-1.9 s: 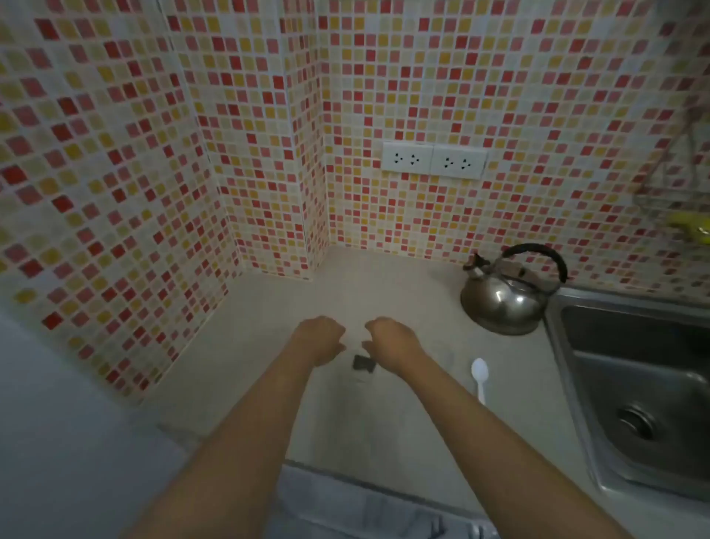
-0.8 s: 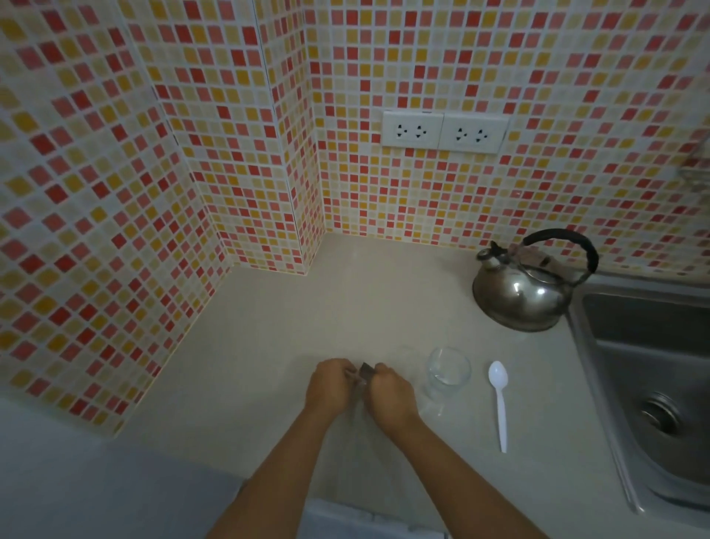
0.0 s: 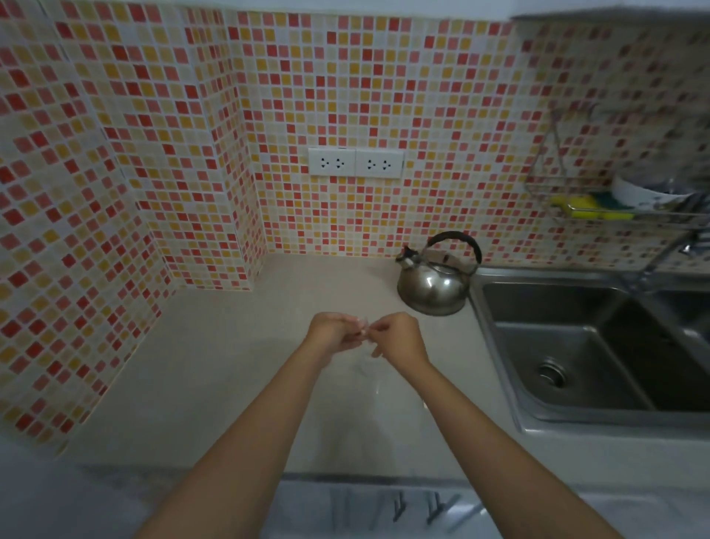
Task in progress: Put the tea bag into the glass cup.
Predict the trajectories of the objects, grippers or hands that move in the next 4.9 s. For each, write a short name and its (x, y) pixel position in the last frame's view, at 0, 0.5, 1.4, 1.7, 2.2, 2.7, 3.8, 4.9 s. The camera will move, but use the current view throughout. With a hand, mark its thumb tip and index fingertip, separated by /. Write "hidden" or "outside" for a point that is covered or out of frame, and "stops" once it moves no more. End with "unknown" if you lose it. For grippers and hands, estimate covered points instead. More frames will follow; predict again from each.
small clear plastic tea packet: (365, 331) (387, 336) (374, 332) (379, 329) (378, 328) (383, 323) (357, 326) (365, 326)
white plastic spoon: (425, 405) (425, 405) (425, 405) (425, 405) (425, 405) (425, 405) (422, 367) (398, 323)
left hand: (363, 326)/(363, 323) (388, 327)/(389, 326) (377, 317)/(377, 315) (381, 326)/(377, 316) (376, 330)/(373, 315) (395, 333)/(387, 309) (371, 334)/(369, 313) (376, 335)/(374, 311)
right hand: (364, 327)/(368, 343) (392, 337)/(388, 343) (379, 314)/(382, 333) (388, 321)/(392, 332) (381, 323)/(386, 335) (396, 319)/(398, 326) (422, 373)/(427, 374) (406, 330)/(404, 331)

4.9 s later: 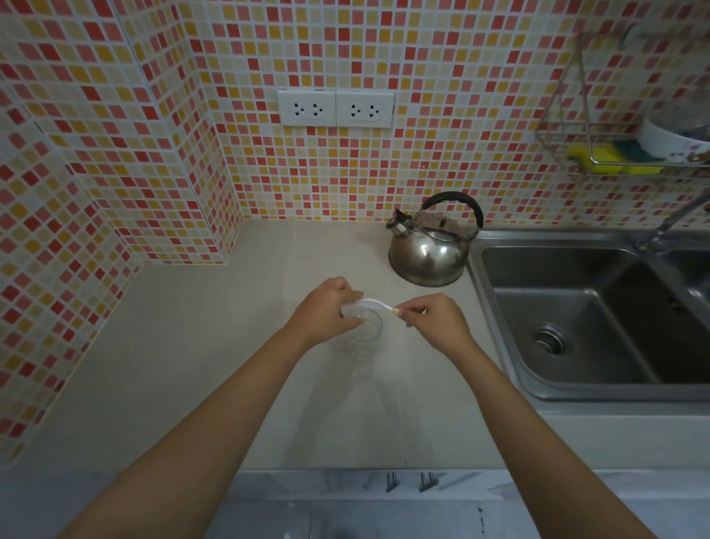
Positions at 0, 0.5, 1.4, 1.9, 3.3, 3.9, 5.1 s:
small clear plastic tea packet: (349, 309) (355, 317) hidden hidden (360, 316) (358, 312) (363, 303)
white plastic spoon: (387, 308) (390, 321) (401, 330) (399, 330) (421, 343) (419, 354) (420, 364)
left hand: (363, 318)/(360, 289) (361, 325)/(365, 300) (356, 321)/(368, 312) (354, 321)/(368, 308) (362, 320)/(361, 293) (364, 320)/(360, 289) (358, 301)/(358, 299)
right hand: (397, 312)/(394, 312) (398, 324)/(396, 321) (404, 334)/(405, 326) (405, 333)/(403, 324) (419, 346)/(421, 352) (415, 357)/(421, 357) (372, 301)/(370, 299)

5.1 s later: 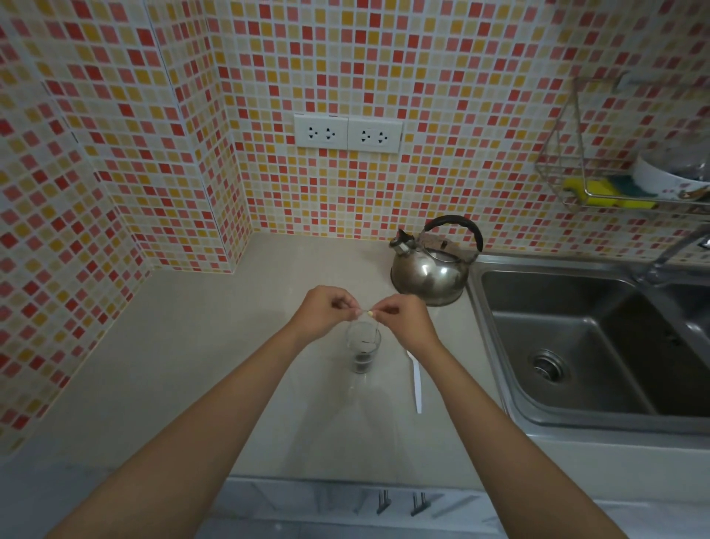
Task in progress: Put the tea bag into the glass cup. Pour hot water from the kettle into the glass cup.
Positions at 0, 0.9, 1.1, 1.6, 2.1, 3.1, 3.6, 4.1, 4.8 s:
small clear plastic tea packet: (363, 316) (368, 324) (365, 325) (350, 321) (306, 350) (304, 360) (311, 359) stops
left hand: (358, 314)/(359, 312) (358, 317)/(364, 322) (352, 318)/(361, 324) (335, 325)/(337, 319) (293, 345)/(292, 339) (293, 363)/(297, 357) (342, 298)/(342, 290) (399, 239)/(401, 233) (395, 238)/(399, 228)
right hand: (371, 315)/(370, 313) (381, 322)/(372, 318) (370, 325)/(366, 324) (364, 317)/(360, 318) (319, 348)/(317, 352) (316, 384)/(312, 376) (381, 316)/(389, 302) (446, 244)/(456, 227) (451, 231)/(444, 227)

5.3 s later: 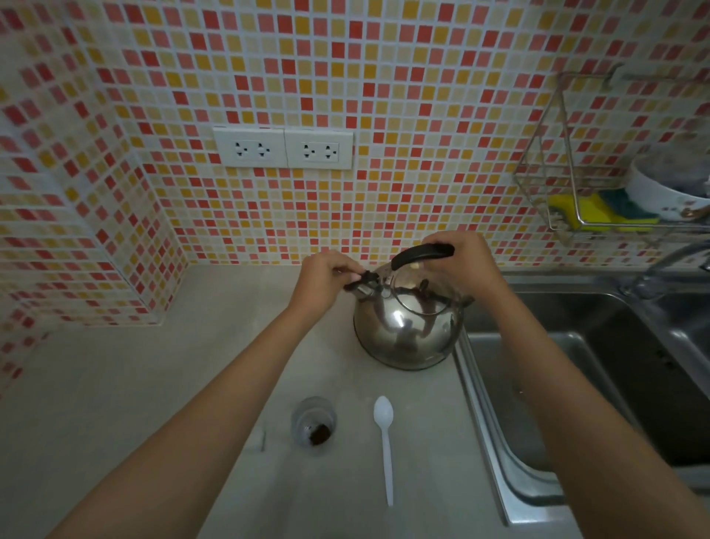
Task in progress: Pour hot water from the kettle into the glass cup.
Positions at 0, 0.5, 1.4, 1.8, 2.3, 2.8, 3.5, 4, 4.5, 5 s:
steel kettle with black handle: (408, 318) (426, 396) (418, 449) (418, 443) (418, 438) (423, 443) (417, 429) (406, 365) (396, 332) (398, 328)
left hand: (354, 278)/(360, 266) (347, 348)/(352, 327) (325, 411)/(330, 387) (326, 406)/(332, 384) (326, 397)/(334, 377) (330, 399)/(338, 379) (327, 384)/(331, 359) (336, 323)/(338, 303) (340, 301)/(341, 286) (347, 298)/(349, 286)
right hand: (422, 262)/(416, 251) (422, 332)/(412, 301) (384, 390)/(368, 360) (382, 385)/(367, 357) (382, 377)/(367, 349) (387, 382)/(372, 352) (405, 366)/(391, 345) (409, 307)/(400, 286) (405, 289)/(398, 270) (413, 289)/(404, 271)

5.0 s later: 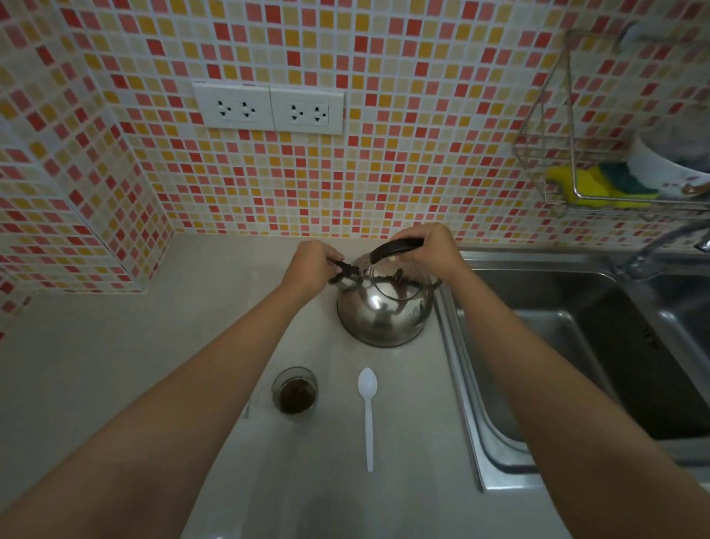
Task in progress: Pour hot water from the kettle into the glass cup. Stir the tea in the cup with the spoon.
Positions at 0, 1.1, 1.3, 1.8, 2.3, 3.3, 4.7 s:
white plastic spoon: (368, 416) (368, 416) (368, 416) (370, 416) (373, 390) (307, 385) (310, 375)
left hand: (334, 269)/(336, 257) (315, 296)/(315, 286) (293, 387)/(287, 347) (295, 431)/(288, 369) (302, 427)/(291, 369) (301, 432)/(292, 378) (300, 434)/(293, 377)
right hand: (401, 262)/(393, 243) (396, 271)/(388, 250) (371, 348)/(370, 329) (365, 438)/(373, 433) (384, 408)/(383, 404) (298, 390)/(298, 394) (305, 371)/(304, 383)

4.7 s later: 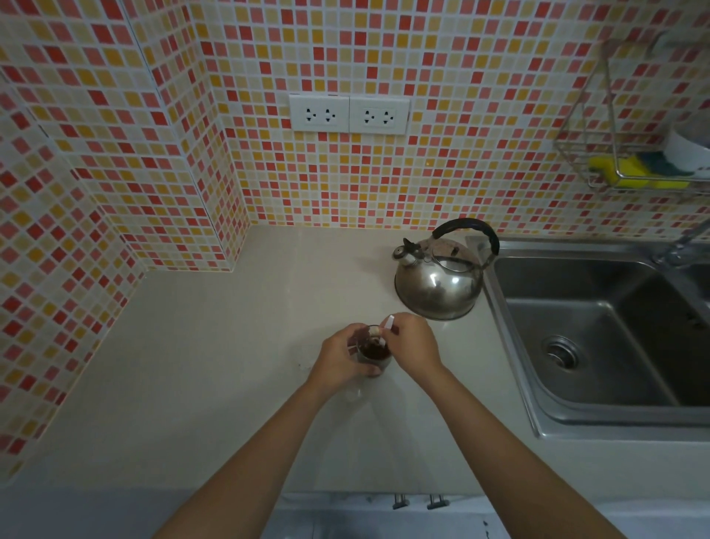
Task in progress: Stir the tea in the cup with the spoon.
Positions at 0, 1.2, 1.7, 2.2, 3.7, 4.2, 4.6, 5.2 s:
white plastic spoon: (385, 330) (393, 335) (390, 334) (381, 336) (382, 336) (392, 337) (383, 337) (400, 331)
right hand: (385, 323)/(383, 335) (390, 332)/(387, 337) (388, 330)/(387, 346) (379, 330)/(375, 337) (382, 325)/(378, 342) (392, 329)/(390, 342) (382, 328)/(378, 340) (410, 318)/(406, 320)

